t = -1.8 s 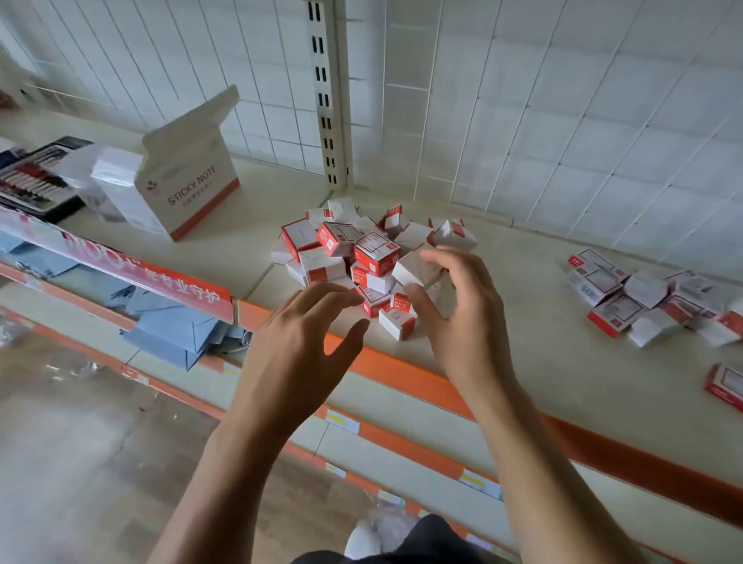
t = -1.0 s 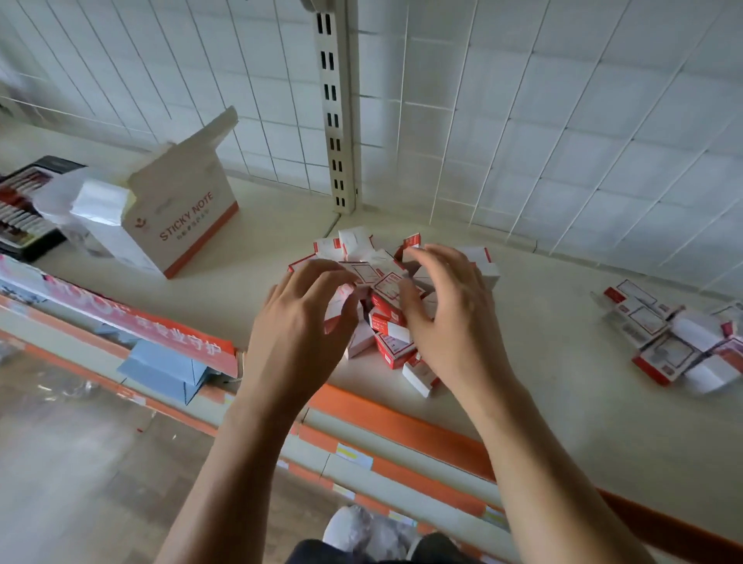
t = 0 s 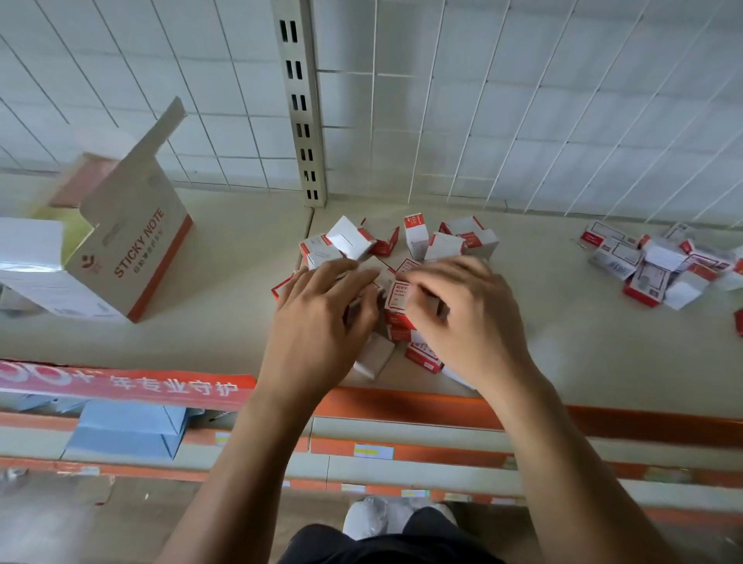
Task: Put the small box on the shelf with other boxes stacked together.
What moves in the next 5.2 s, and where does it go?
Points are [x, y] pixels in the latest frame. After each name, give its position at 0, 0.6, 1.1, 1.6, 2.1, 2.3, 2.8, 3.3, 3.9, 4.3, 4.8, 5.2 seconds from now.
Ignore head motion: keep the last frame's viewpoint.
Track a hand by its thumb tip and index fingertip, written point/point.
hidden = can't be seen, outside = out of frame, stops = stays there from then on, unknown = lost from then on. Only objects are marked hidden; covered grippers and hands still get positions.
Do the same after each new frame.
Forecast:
flat red and white staple box: [740, 322] [740, 322] [740, 322] [740, 322] [740, 322] [740, 322] outside outside outside stops
white and red paper clip box: [690, 285] [690, 285] [690, 285] [690, 285] [690, 285] [690, 285] [692, 284] outside [725, 279] [555, 286] [448, 245] [451, 261]
left hand: [365, 285]/[369, 274] [368, 280]/[369, 268] [400, 267]/[401, 243] [609, 297]/[602, 275] [694, 306]/[694, 283] [719, 297]/[715, 264] [710, 299]/[696, 271] outside [738, 295]/outside [564, 306]/[572, 269] [455, 262]/[455, 228] [460, 275]/[445, 255]
right hand: [417, 283]/[407, 274] [407, 280]/[400, 267] [451, 276]/[453, 252] [644, 300]/[644, 276] outside outside outside outside outside [627, 283]/[625, 266] [563, 287]/[558, 273] [553, 292]/[547, 279]

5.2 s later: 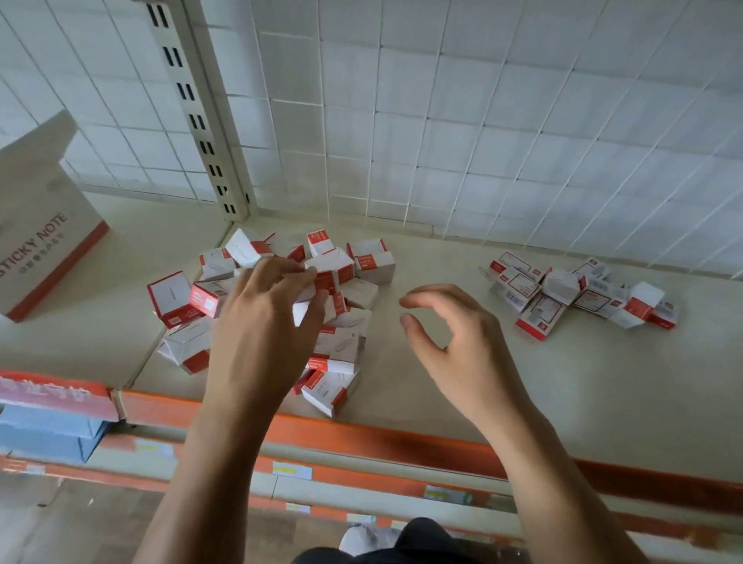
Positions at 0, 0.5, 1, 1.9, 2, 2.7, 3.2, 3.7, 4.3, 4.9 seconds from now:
small mostly white box: [561, 285] [561, 285] [561, 282] [573, 287] [547, 281] [394, 308] [395, 332] stops
small box with red-framed label: [517, 288] [517, 288] [517, 288] [509, 288] [490, 290] [349, 319] [377, 306] stops
left hand: [318, 295]/[311, 274] [485, 303]/[480, 286] [532, 308]/[521, 286] [531, 302]/[506, 270] [509, 308]/[487, 266] [369, 338]/[337, 292] [399, 315]/[359, 297] [473, 312]/[455, 285] [573, 330]/[543, 302] [549, 335]/[546, 300]
right hand: [410, 317]/[408, 304] [524, 320]/[527, 299] [560, 292]/[566, 266] [558, 304]/[576, 259] [538, 299]/[553, 255] [392, 329]/[379, 286] [413, 321]/[407, 282] [490, 322]/[482, 295] [624, 341]/[617, 323] [621, 324]/[656, 282]

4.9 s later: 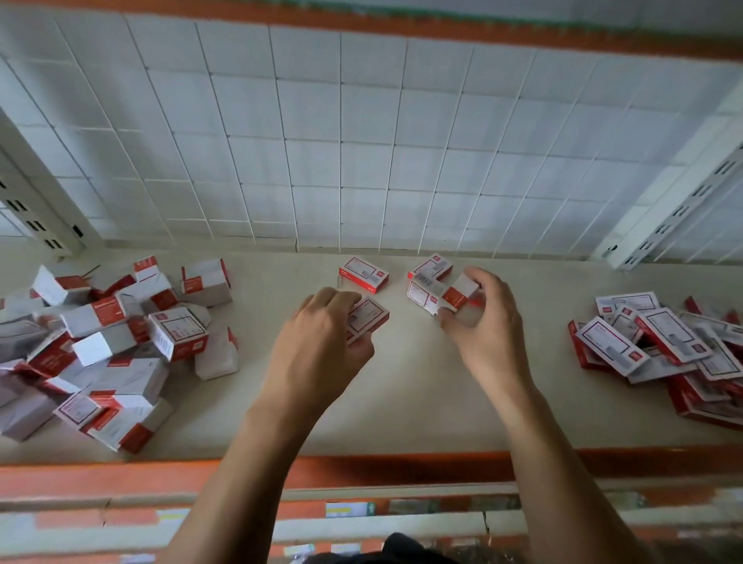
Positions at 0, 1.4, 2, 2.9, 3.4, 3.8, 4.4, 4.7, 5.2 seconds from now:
flat red and white staple box: [366, 317] [66, 371] [184, 329] [562, 378] [581, 392] [618, 401] stops
white and red paper clip box: [460, 292] [115, 365] hidden hidden hidden hidden hidden hidden hidden
flat red and white staple box: [486, 296] [486, 296] [486, 296] [486, 296] [486, 296] [486, 296] [476, 296] [482, 315] [566, 329]
chunky red and white box: [426, 293] [426, 293] [426, 293] [426, 293] [426, 293] [426, 293] [426, 293] [403, 300] [499, 327]
left hand: [360, 336]/[358, 302] [48, 411]/[9, 351] [150, 364]/[141, 307] [618, 404]/[626, 363] [641, 414]/[650, 379] [533, 360]/[529, 338] [419, 325]/[419, 285] [404, 320]/[412, 272] [506, 353]/[510, 306]
right hand: [444, 314]/[466, 271] [106, 380]/[106, 328] [212, 352]/[227, 309] [710, 392]/[695, 375] [736, 383]/[717, 364] [579, 342]/[577, 319] [481, 306]/[482, 282] [488, 328]/[489, 306] [570, 344]/[576, 316]

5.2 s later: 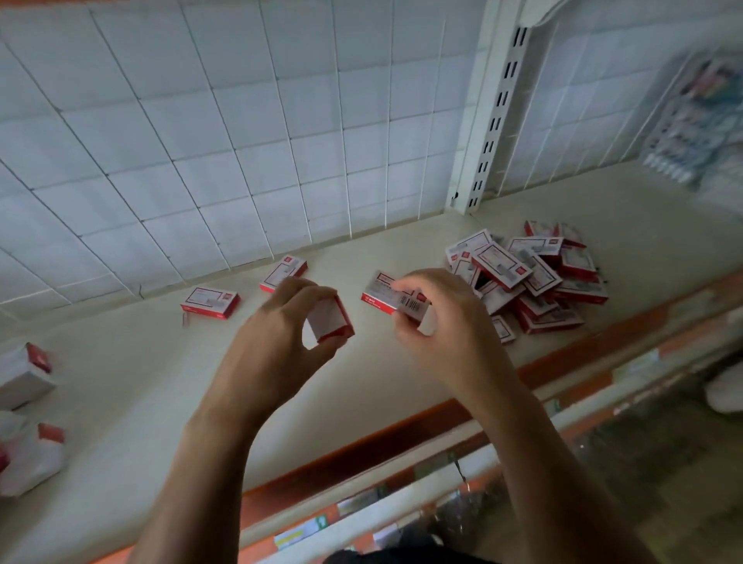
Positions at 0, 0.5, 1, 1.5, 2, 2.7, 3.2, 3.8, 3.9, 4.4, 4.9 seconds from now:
flat red and white staple box: [395, 297] [497, 329] [440, 318] [432, 319] stops
chunky red and white box: [330, 317] [449, 330] [396, 340] [131, 425] outside outside outside stops
flat red and white staple box: [283, 273] [283, 273] [283, 273] [283, 273] [283, 273] [283, 273] [283, 273] [279, 284] [285, 276] [300, 311] [426, 298]
flat red and white staple box: [210, 302] [210, 302] [210, 302] [210, 302] [210, 302] [210, 302] [210, 302] [210, 302] [210, 302] [224, 300] [351, 287]
left hand: [345, 340]/[337, 292] [471, 352]/[462, 300] [416, 358]/[400, 308] [149, 446]/[123, 400] outside outside outside [199, 362]/[198, 344] [209, 349]/[207, 328] [242, 308]/[202, 286] [367, 306]/[352, 256]
right hand: [396, 312]/[398, 281] [504, 345]/[494, 314] [463, 328]/[448, 309] [216, 376]/[193, 350] outside outside [62, 420]/[34, 398] [256, 303]/[254, 282] [260, 292]/[266, 266] [270, 333]/[275, 300] [398, 308]/[408, 267]

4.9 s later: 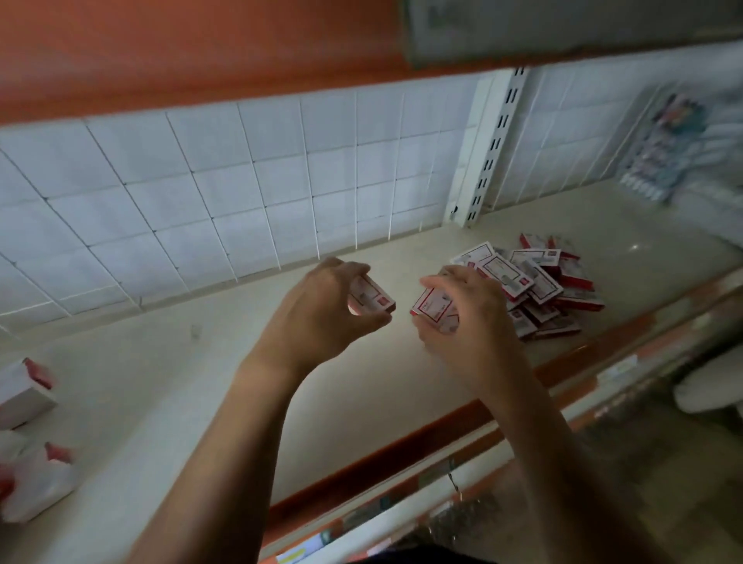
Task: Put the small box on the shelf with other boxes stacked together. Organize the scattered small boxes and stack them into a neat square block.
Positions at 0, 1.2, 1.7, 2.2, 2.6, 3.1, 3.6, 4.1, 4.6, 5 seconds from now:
white and red paper clip box: outside outside outside outside outside outside outside outside [184, 459] [204, 445]
white and red paper clip box: outside outside outside outside outside outside outside [130, 426] [269, 409] [266, 414]
flat red and white staple box: [435, 307] [506, 309] hidden hidden hidden hidden hidden hidden hidden hidden
flat red and white staple box: [370, 297] [481, 314] hidden hidden hidden hidden hidden hidden hidden hidden
left hand: [389, 314]/[371, 266] [459, 338]/[447, 283] [263, 412]/[237, 374] outside outside outside outside outside [208, 468]/[199, 431] [234, 450]/[219, 405]
right hand: [415, 316]/[423, 277] [489, 320]/[483, 277] [279, 381]/[262, 342] outside outside outside outside [103, 474]/[97, 408] [255, 442]/[251, 390] [271, 434]/[262, 364]

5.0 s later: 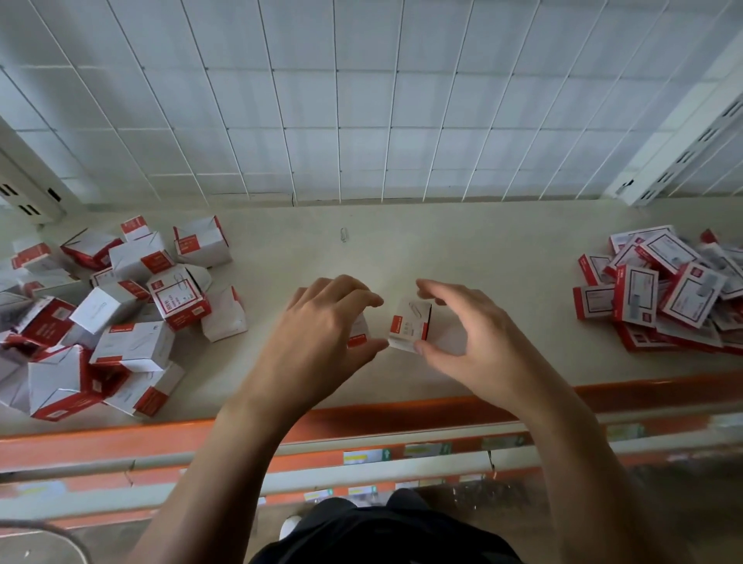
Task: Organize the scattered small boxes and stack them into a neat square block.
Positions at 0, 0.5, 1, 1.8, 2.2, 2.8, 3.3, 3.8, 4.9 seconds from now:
white and red paper clip box: [356, 331] [407, 341] [350, 331] [340, 346] [346, 343] [345, 357] [353, 384] [339, 387] [339, 387]
white and red paper clip box: [410, 324] [441, 338] [431, 344] [414, 342] [416, 346] [410, 352] [409, 380] hidden [395, 381]
chunky red and white box: [64, 383] [64, 383] [64, 383] [64, 383] [64, 383] [64, 383] [64, 383] [64, 383] [99, 377]
white and red paper clip box: [132, 345] [132, 345] [132, 345] [132, 345] [132, 345] [132, 345] [132, 345] [132, 345] [171, 334]
left hand: [383, 344]/[374, 302] [417, 361]/[411, 323] [371, 347]/[365, 305] [353, 376]/[350, 318] [319, 349]/[359, 321] [352, 377]/[346, 341] [362, 402]/[353, 368] [261, 379]/[258, 351] [105, 407]/[91, 368]
right hand: [417, 342]/[421, 278] [439, 357]/[441, 304] [440, 357]/[433, 316] [412, 353]/[399, 313] [412, 356]/[400, 315] [406, 363]/[394, 323] [399, 395]/[388, 351] [298, 344]/[287, 314] [165, 361]/[146, 307]

